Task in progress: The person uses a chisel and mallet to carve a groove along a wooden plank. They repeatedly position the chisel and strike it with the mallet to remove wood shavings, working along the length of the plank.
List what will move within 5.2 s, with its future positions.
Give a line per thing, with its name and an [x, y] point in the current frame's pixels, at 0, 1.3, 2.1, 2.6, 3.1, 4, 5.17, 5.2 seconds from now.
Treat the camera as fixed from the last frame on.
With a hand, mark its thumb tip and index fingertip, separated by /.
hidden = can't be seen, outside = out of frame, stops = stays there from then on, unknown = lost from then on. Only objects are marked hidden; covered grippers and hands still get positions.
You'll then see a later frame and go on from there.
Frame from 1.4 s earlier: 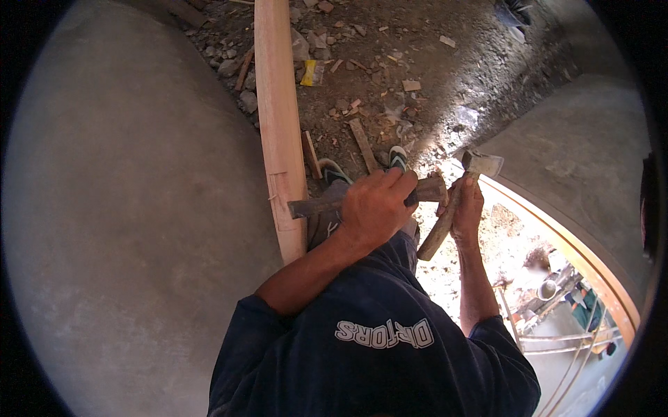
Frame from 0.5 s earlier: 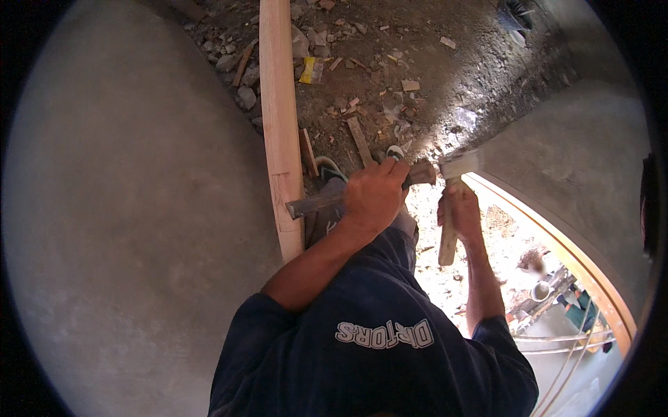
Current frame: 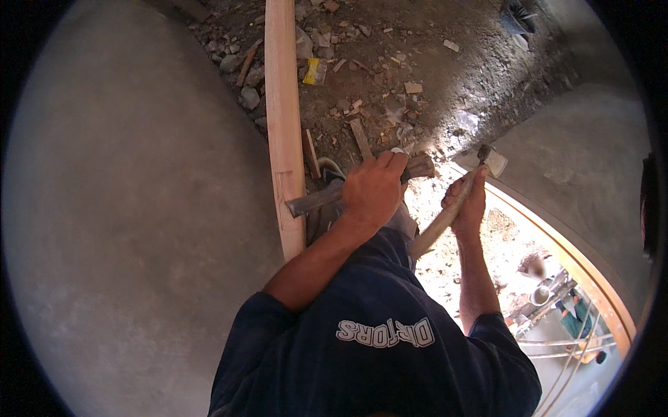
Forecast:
wood chisel with mushroomed handle: [362, 188] [373, 203] [365, 198] [357, 199] [364, 205] [373, 214] [364, 213] [365, 213]
wooden-handled hatchet (mallet): [459, 200] [450, 199] [473, 204] [442, 210] [458, 206] [452, 206] [476, 230] [475, 231]
left hand: [402, 188]/[398, 162] [416, 213]/[416, 184] [406, 204]/[405, 176] [398, 203]/[397, 176] [406, 213]/[403, 181] [417, 228]/[421, 202] [405, 220]/[405, 197] [405, 219]/[405, 196]
right hand: [470, 171]/[451, 185] [459, 172]/[446, 182] [494, 182]/[473, 186] [442, 191]/[436, 204] [474, 178]/[455, 191] [457, 181]/[445, 193] [495, 208]/[472, 216] [485, 209]/[464, 219]

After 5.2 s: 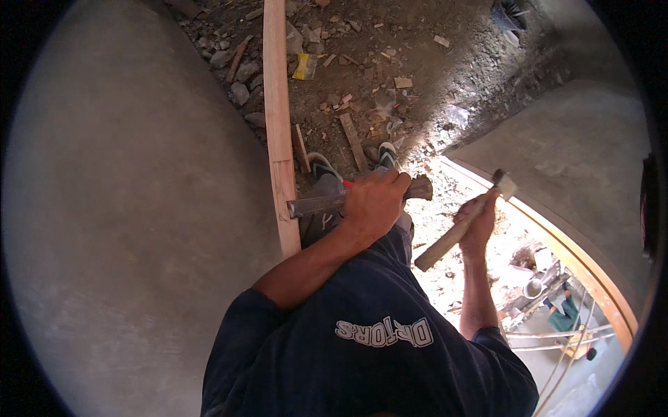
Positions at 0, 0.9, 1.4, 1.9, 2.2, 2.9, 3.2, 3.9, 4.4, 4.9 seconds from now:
wood chisel with mushroomed handle: [360, 199] [357, 195] [369, 197] [367, 193] [361, 186] [359, 182] [358, 183] [369, 189] [365, 189] [358, 189]
wooden-handled hatchet (mallet): [471, 216] [444, 214] [451, 200] [447, 199] [462, 199] [460, 201] [446, 201] [449, 193] [459, 199] [439, 202]
left hand: [401, 205]/[400, 181] [397, 202]/[397, 177] [414, 208]/[417, 180] [411, 208]/[414, 181] [405, 197]/[405, 171] [400, 191]/[399, 167] [400, 191]/[399, 167] [413, 202]/[416, 174] [407, 199]/[410, 171] [401, 194]/[403, 170]
right hand: [480, 194]/[460, 205] [448, 189]/[437, 205] [462, 173]/[445, 188] [460, 171]/[445, 183] [477, 173]/[457, 183] [478, 177]/[456, 189] [452, 180]/[441, 194] [458, 169]/[445, 181] [462, 181]/[451, 186] [441, 186]/[431, 196]

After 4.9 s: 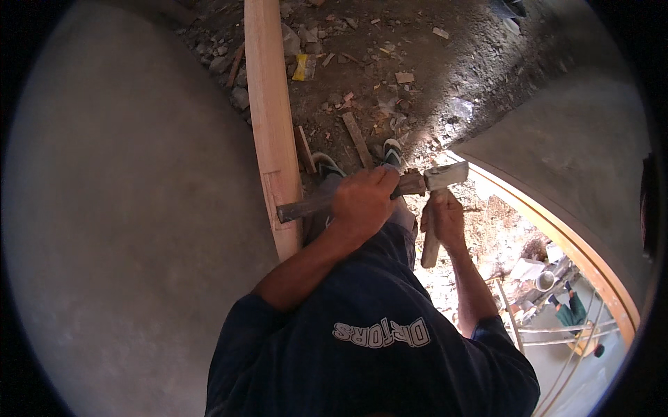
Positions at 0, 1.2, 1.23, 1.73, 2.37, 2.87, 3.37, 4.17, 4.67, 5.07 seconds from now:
wood chisel with mushroomed handle: [352, 198] [369, 215] [369, 214] [368, 214] [362, 214] [356, 205] [355, 207] [352, 215] [352, 202] [351, 199]
wooden-handled hatchet (mallet): [437, 206] [452, 196] [452, 196] [472, 215] [444, 226] [463, 221] [433, 223] [448, 208] [458, 208] [454, 215]
left hand: [396, 201]/[396, 178] [412, 228]/[419, 205] [411, 228]/[419, 204] [411, 229]/[416, 203] [404, 223]/[412, 197] [398, 212]/[401, 189] [395, 217]/[399, 190] [392, 229]/[398, 204] [393, 213]/[396, 188] [391, 207]/[395, 181]
right hand: [439, 191]/[430, 201] [464, 177]/[445, 189] [464, 177]/[445, 189] [498, 200]/[471, 203] [456, 220]/[439, 220] [485, 199]/[461, 207] [434, 212]/[432, 217] [460, 188]/[443, 202] [480, 186]/[456, 197] [470, 190]/[448, 206]

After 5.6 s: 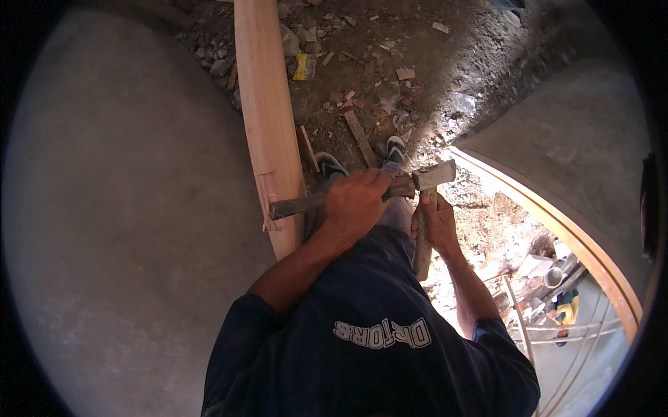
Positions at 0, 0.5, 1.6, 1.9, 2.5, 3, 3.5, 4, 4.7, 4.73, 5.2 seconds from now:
wood chisel with mushroomed handle: [342, 198] [347, 193] [344, 188] [343, 186] [345, 186] [343, 179] [338, 178] [342, 180] [336, 182] [338, 182] [331, 146]
wooden-handled hatchet (mallet): [427, 212] hidden [460, 204] [448, 203] [444, 199] [455, 199] [441, 200] [441, 196] [431, 203] [434, 201] [447, 184]
left hand: [386, 202]/[385, 180] [389, 199]/[389, 176] [389, 194]/[388, 170] [386, 190]/[384, 168] [390, 195]/[388, 171] [386, 185]/[387, 163] [382, 180]/[381, 160] [389, 189]/[387, 165] [382, 189]/[383, 165] [382, 189]/[383, 165] [379, 138]/[366, 114]

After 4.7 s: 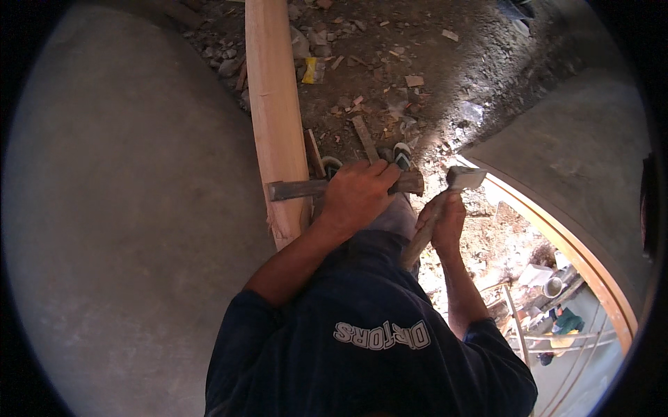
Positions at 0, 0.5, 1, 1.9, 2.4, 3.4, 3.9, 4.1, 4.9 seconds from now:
wood chisel with mushroomed handle: [347, 188] [343, 155] [254, 165] [252, 194] [184, 178] [250, 122] [265, 120] [268, 118] [282, 116]
wooden-handled hatchet (mallet): [438, 210] [451, 194] [396, 146] [311, 137] [330, 126] [370, 123] [371, 124] [371, 118] [363, 44]
left hand: [389, 197]/[391, 173] [389, 148]/[378, 124] [277, 179]/[252, 157] [275, 197]/[261, 178] [157, 143]/[175, 135] [214, 74]/[251, 73] [234, 64]/[272, 70] [246, 61]/[281, 71] [282, 54]/[296, 74]
right hand: [444, 189]/[429, 198] [459, 173]/[447, 185] [368, 154]/[380, 131] [281, 140]/[294, 124] [299, 124]/[317, 111] [341, 114]/[352, 109] [343, 114]/[353, 109] [343, 109]/[351, 105] [322, 28]/[335, 33]

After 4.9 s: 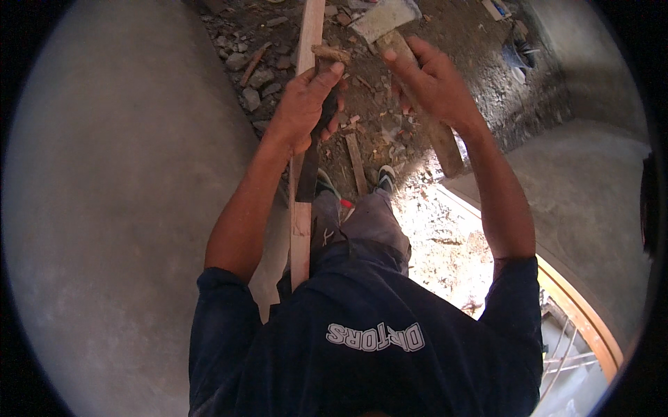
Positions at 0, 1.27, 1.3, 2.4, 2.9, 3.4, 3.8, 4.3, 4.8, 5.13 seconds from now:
wood chisel with mushroomed handle: [318, 123] [319, 133] [319, 132] [308, 135] [312, 143] [308, 147] [308, 147] [308, 150] stops
wooden-handled hatchet (mallet): [412, 78] [441, 73] [439, 74] [450, 80] [405, 106] [447, 86] [460, 86] [410, 105] [433, 94] [400, 114]
left hand: [338, 65]/[338, 86] [345, 94]/[341, 100] [345, 94]/[342, 99] [330, 100]/[325, 101] [335, 110]/[332, 112] [331, 122]/[327, 119] [331, 120]/[326, 116] [330, 115]/[327, 118] [325, 122]/[325, 125] [321, 123]/[317, 121]
right hand: [386, 54]/[387, 60] [402, 33]/[406, 41] [402, 31]/[407, 41] [380, 56]/[381, 40] [370, 73]/[382, 69] [392, 56]/[396, 58] [417, 33]/[412, 36] [368, 95]/[380, 84] [378, 59]/[385, 54] [359, 91]/[367, 74]

